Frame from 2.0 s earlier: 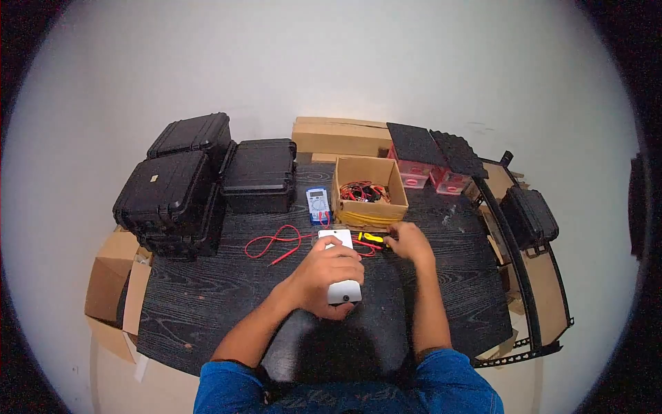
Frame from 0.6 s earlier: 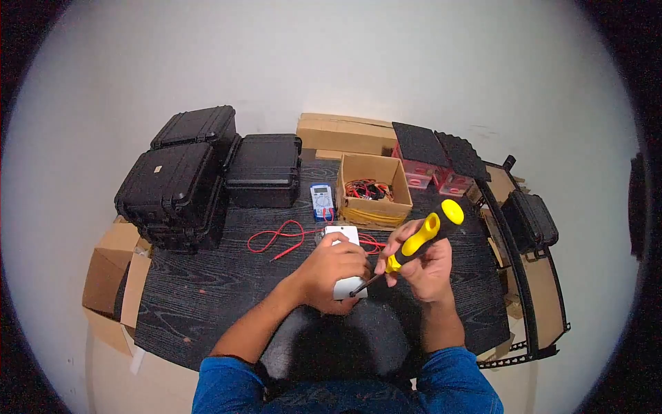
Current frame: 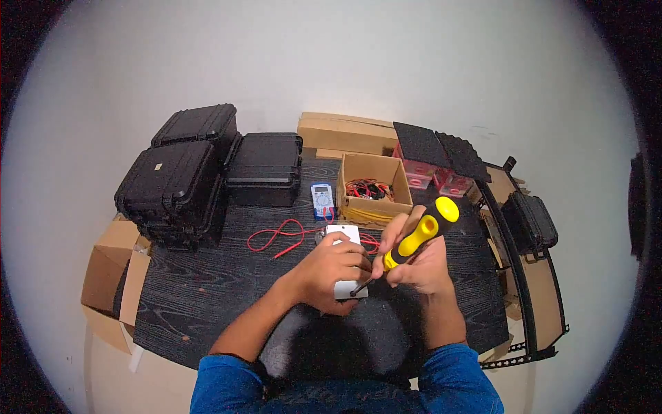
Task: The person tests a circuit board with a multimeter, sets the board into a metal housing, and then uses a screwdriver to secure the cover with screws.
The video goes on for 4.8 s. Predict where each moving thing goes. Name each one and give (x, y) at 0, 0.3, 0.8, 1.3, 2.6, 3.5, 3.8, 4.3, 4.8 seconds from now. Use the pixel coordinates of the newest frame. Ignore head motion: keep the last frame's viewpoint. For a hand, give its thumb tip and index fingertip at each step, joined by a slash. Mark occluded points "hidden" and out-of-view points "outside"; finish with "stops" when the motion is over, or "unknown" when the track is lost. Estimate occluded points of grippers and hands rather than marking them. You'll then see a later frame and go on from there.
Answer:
yellow and black screwdriver: (408, 245) (404, 241) (401, 242) (408, 241) (414, 249) (419, 252) (413, 249) (407, 247) (411, 256)
right hand: (383, 282)/(405, 235) (402, 263)/(379, 239) (405, 259)/(380, 242) (400, 268)/(391, 229) (401, 270)/(383, 237) (386, 284)/(397, 241) (415, 260)/(387, 241) (407, 262)/(385, 240) (398, 282)/(394, 242)

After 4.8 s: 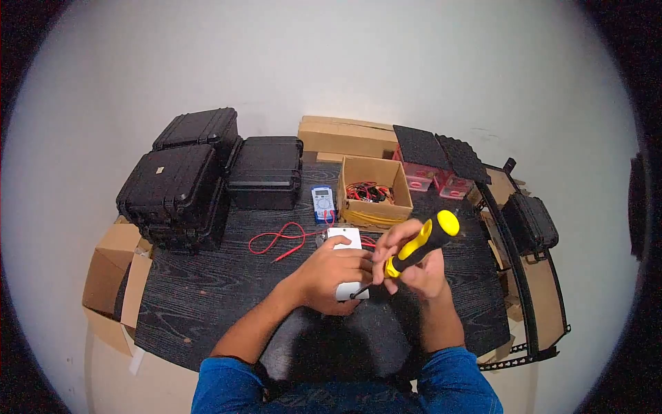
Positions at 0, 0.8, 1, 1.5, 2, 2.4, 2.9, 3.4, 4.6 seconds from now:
yellow and black screwdriver: (410, 254) (409, 205) (376, 222) (374, 242) (386, 239) stops
right hand: (398, 282)/(394, 243) (391, 220)/(394, 197) (374, 230)/(376, 212) (377, 247)/(377, 238) (335, 235)/(339, 233) (329, 237)/(331, 238) (342, 227)/(339, 222) (334, 237)/(337, 235) (335, 230)/(334, 226)

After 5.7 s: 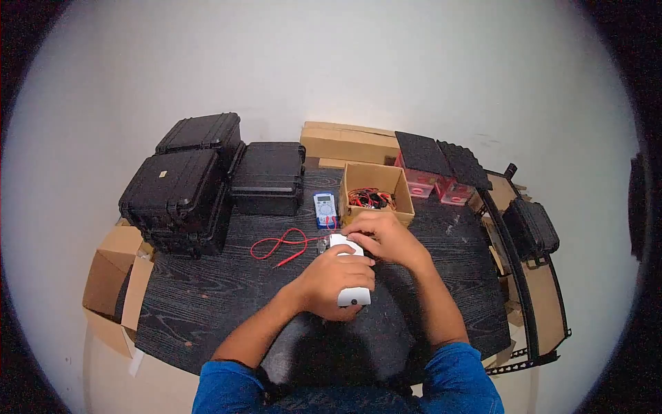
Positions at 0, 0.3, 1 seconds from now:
right hand: (352, 238)/(348, 231) (348, 236)/(351, 230) (387, 249)/(384, 239)

